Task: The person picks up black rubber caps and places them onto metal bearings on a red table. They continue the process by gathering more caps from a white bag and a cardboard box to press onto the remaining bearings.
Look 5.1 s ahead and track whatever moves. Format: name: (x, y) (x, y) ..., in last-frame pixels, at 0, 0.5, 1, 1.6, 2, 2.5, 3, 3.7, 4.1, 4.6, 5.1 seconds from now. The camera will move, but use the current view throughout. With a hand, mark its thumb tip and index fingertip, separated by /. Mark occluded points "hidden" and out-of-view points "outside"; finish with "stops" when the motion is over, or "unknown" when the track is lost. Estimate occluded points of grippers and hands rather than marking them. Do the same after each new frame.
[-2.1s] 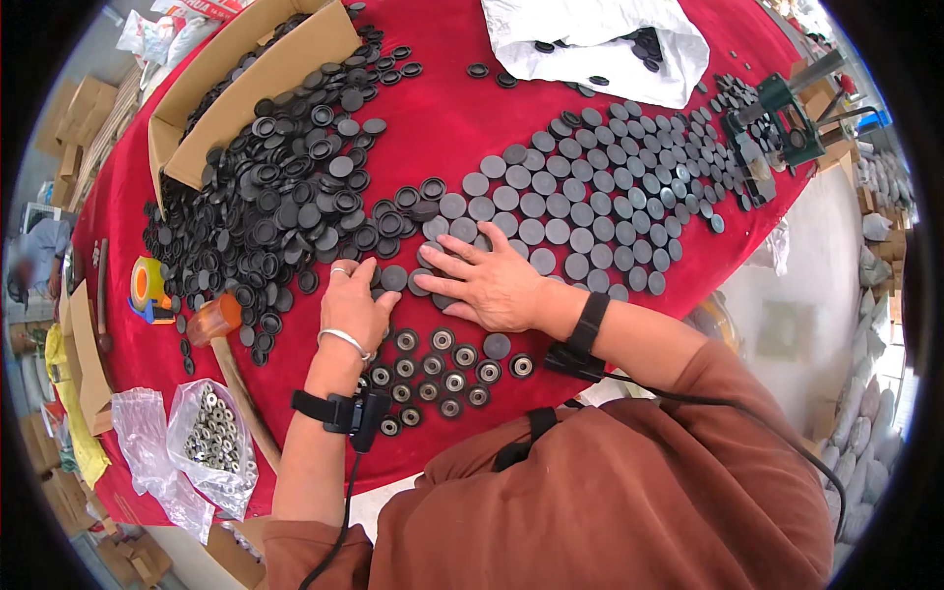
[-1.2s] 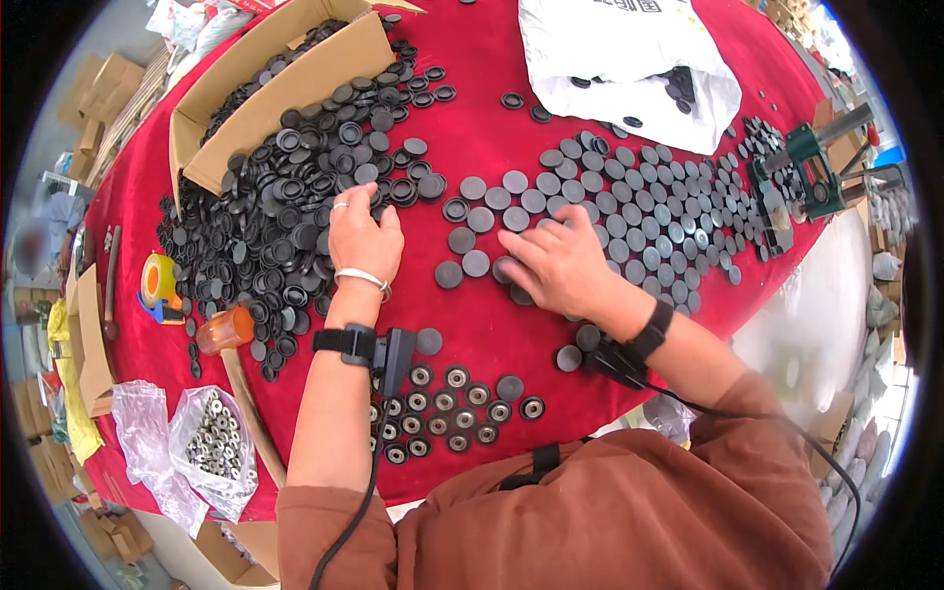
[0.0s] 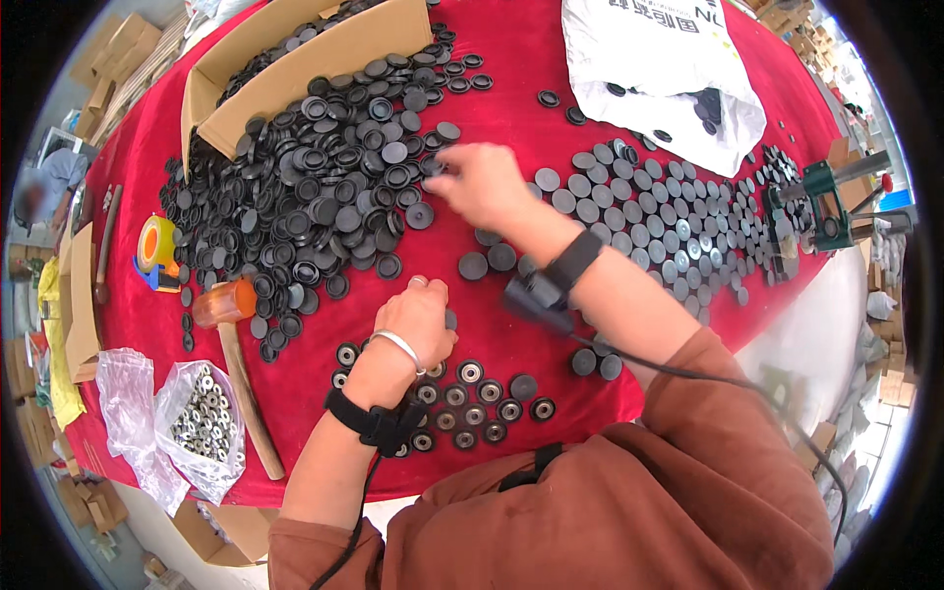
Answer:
black capped bearing: (448, 320) (424, 270) (424, 270) (424, 270) (424, 270) (424, 270) (424, 270) (424, 270) (424, 270) (424, 270) (432, 273)
black rubber cap: hidden hidden (413, 235) (400, 262) (386, 315) (405, 337) (527, 371) (489, 382) (488, 380) (493, 378) (526, 342)
left hand: (450, 341)/(436, 304) (413, 291)/(393, 276) (386, 300)/(370, 280) (361, 320)/(358, 304) (366, 349)/(359, 306) (408, 360)/(398, 326) (338, 372)/(355, 370) (315, 421)/(324, 422) (316, 421)/(321, 423) (362, 359)/(350, 341) (421, 265)/(414, 263)
right hand: (429, 186)/(442, 159) (443, 180)/(460, 177) (421, 241)/(431, 232) (397, 276)/(405, 254) (386, 329)/(385, 301) (407, 327)/(398, 329) (522, 385)/(528, 355) (503, 403)/(495, 379) (500, 413)/(491, 382) (516, 394)/(498, 381) (546, 363)/(530, 343)

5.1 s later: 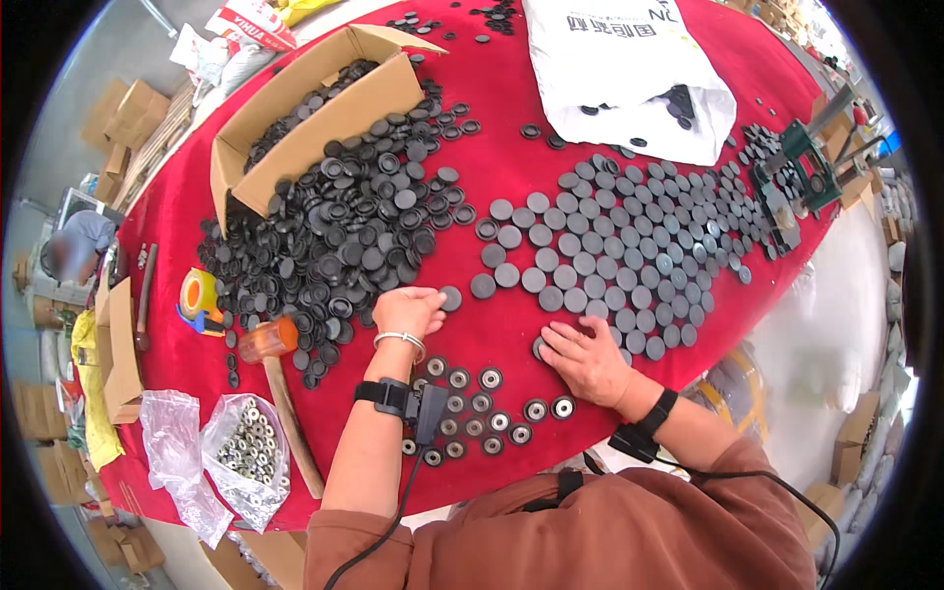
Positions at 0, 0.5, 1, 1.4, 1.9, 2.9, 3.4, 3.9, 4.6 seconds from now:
black capped bearing: (450, 298) (464, 293) (517, 303) stops
black rubber cap: hidden hidden hidden (418, 116) (496, 284) (490, 368) hidden hidden hidden
left hand: (441, 294)/(435, 294) (455, 293)/(450, 294) (428, 299)/(425, 306) (323, 423)/(338, 445) (329, 406)/(332, 430) (337, 402)/(337, 422) (342, 408)/(337, 417) (464, 442)/(410, 384) (497, 431)/(458, 380)
right hand: (563, 367)/(545, 350) (555, 361)/(538, 340) (509, 206)/(510, 203) (414, 131)/(428, 125) (495, 271)/(491, 274) (509, 403)/(497, 371) (535, 356)/(529, 311) (488, 442)/(486, 373) (658, 376)/(694, 335)

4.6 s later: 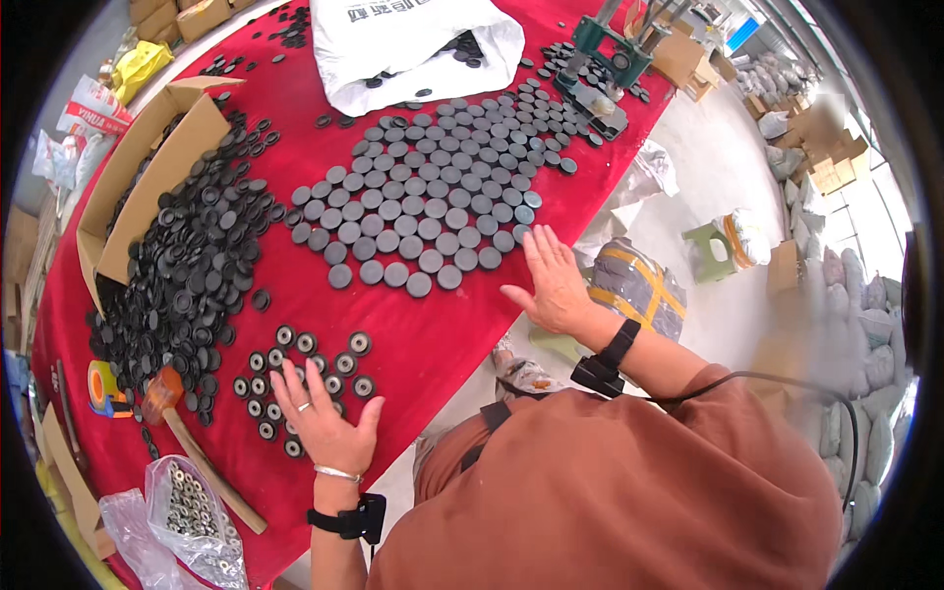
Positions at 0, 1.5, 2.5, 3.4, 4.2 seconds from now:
left hand: (371, 402)/(307, 363) (500, 245)/(432, 206) (332, 181)/(312, 157) (226, 193)/(206, 196) (294, 183)/(266, 168)
right hand: (509, 290)/(526, 236) (537, 208)/(522, 164) (397, 130)/(374, 126) (331, 165)/(330, 157) (273, 161)/(269, 169)

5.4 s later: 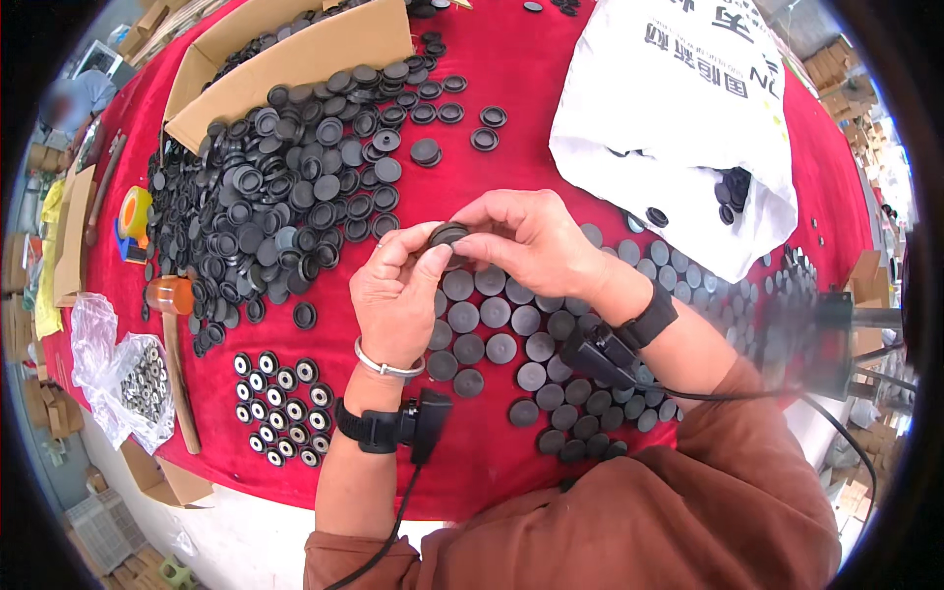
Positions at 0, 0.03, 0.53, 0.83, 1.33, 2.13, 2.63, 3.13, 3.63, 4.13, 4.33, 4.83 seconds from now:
black rubber cap: (447, 236) (449, 235) (380, 287) (383, 299) hidden hidden hidden hidden hidden hidden hidden hidden
black rubber cap: (425, 152) (425, 152) (428, 151) (412, 166) (368, 257) (371, 469) (370, 469) (366, 470) (380, 466) (369, 429) (372, 428) (420, 433)
black rubber cap: (386, 140) (386, 140) (386, 140) (386, 140) (395, 142) (327, 379) (325, 384) (327, 386) (412, 406) stops
left hand: (445, 251)/(447, 223) (443, 250)/(446, 224) (372, 276)/(375, 268) (374, 245)/(366, 222) (368, 254)/(361, 251) (380, 465)/(364, 460) (382, 464)/(365, 460) (379, 464)/(359, 459) (378, 468)/(369, 444) (389, 472)/(386, 466) (388, 472)/(385, 465) (388, 456)/(368, 441)
right hand: (463, 246)/(452, 229) (461, 246)/(450, 232) (429, 160)/(432, 138) (426, 148)/(411, 166) (403, 137)/(417, 129) (335, 388)/(326, 372) (355, 402)/(331, 385) (358, 405)/(335, 387) (387, 463)/(383, 448) (403, 439)/(376, 424) (409, 450)/(384, 426) (417, 454)/(404, 432)

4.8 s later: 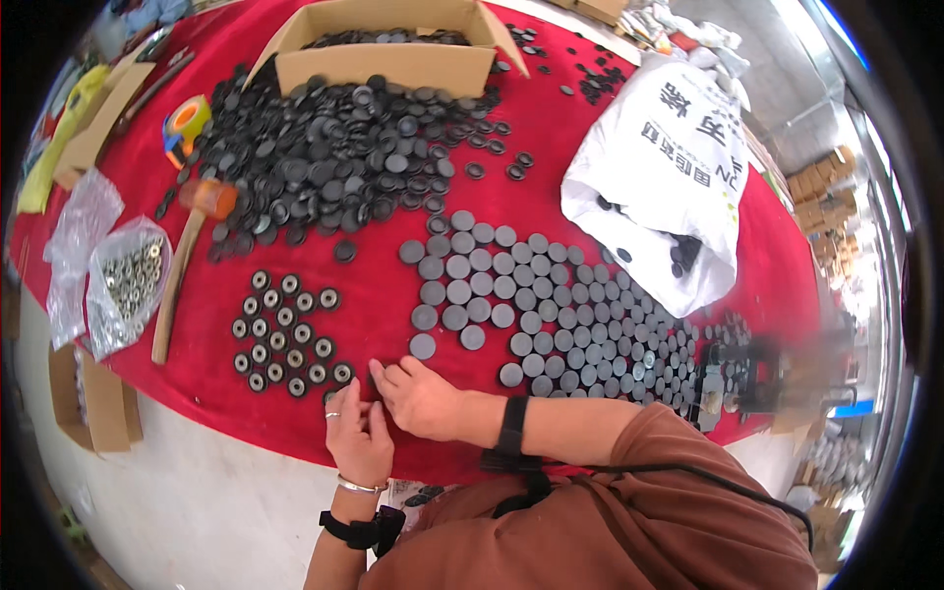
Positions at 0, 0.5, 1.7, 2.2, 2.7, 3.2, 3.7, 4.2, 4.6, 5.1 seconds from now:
white woven bag: (661, 177) (661, 177) (688, 167) (662, 191) (661, 182) (677, 172) (663, 180) stops
black rubber cap: (415, 380) (466, 389) stops
handful of black rubber caps: hidden hidden (667, 181) (637, 180) (604, 180) (639, 169) (479, 158) (464, 157) stops
black rubber cap: hidden hidden hidden hidden hidden hidden hidden (494, 171) (489, 174) (476, 197)
left hand: (372, 406)/(359, 384) (439, 381)/(426, 352) (632, 147)/(625, 94) (608, 225)/(598, 206) (622, 207)/(613, 167) (641, 185)/(633, 157) (472, 178)/(471, 139) (393, 158)/(388, 137) (428, 183)/(416, 169) (393, 225)/(390, 204)
right hand: (399, 411)/(390, 389) (522, 212)/(519, 209) (698, 193)/(705, 181) (672, 215)/(696, 211) (619, 167)/(625, 162) (649, 156)/(642, 159) (513, 151)/(513, 153) (491, 179)/(498, 166) (490, 163)/(491, 173) (490, 191)/(482, 193)

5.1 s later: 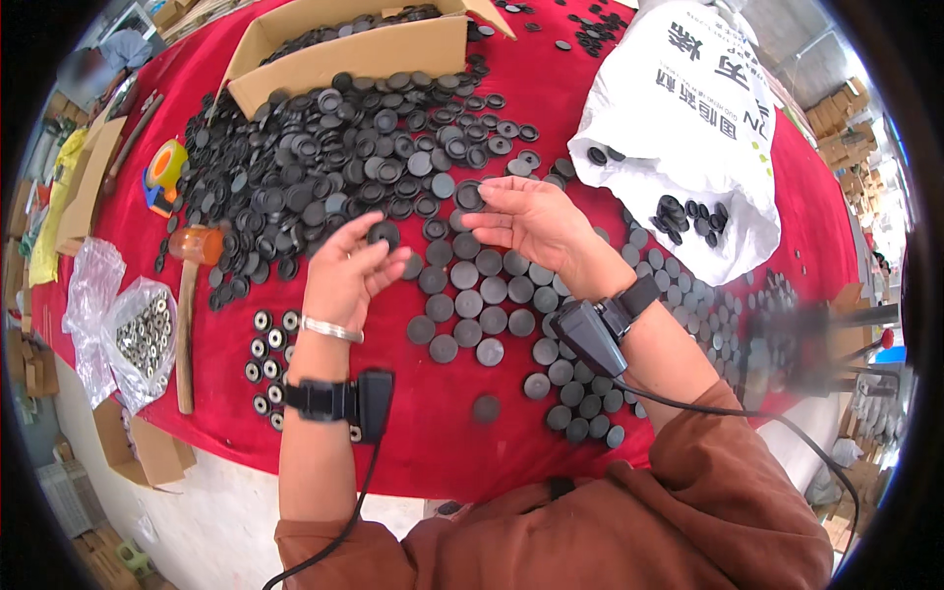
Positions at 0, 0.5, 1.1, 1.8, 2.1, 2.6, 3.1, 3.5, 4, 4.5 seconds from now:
black rubber cap: (470, 195) (354, 312) (337, 305) hidden hidden hidden hidden hidden hidden hidden
black rubber cap: (383, 236) (397, 466) (388, 462) (362, 448) (351, 365) (329, 325) (330, 324) (399, 321) stops
black rubber cap: hidden hidden hidden hidden hidden hidden hidden hidden (498, 138) (337, 373)
left hand: (383, 245)/(379, 218) (398, 463)/(396, 443) (390, 458)/(387, 439) (368, 446)/(361, 428) (345, 436)/(340, 426) (337, 437)/(334, 433) (346, 437)/(340, 435) (334, 423)/(330, 437) stops
right hand: (485, 187)/(477, 188) (358, 324)/(357, 304) (341, 298)/(342, 292) (364, 433)/(370, 430) (367, 358)/(370, 350) (363, 332)/(338, 316) (358, 354)/(359, 338) (499, 172)/(502, 171) (491, 145)/(507, 128) (360, 387)/(339, 371)

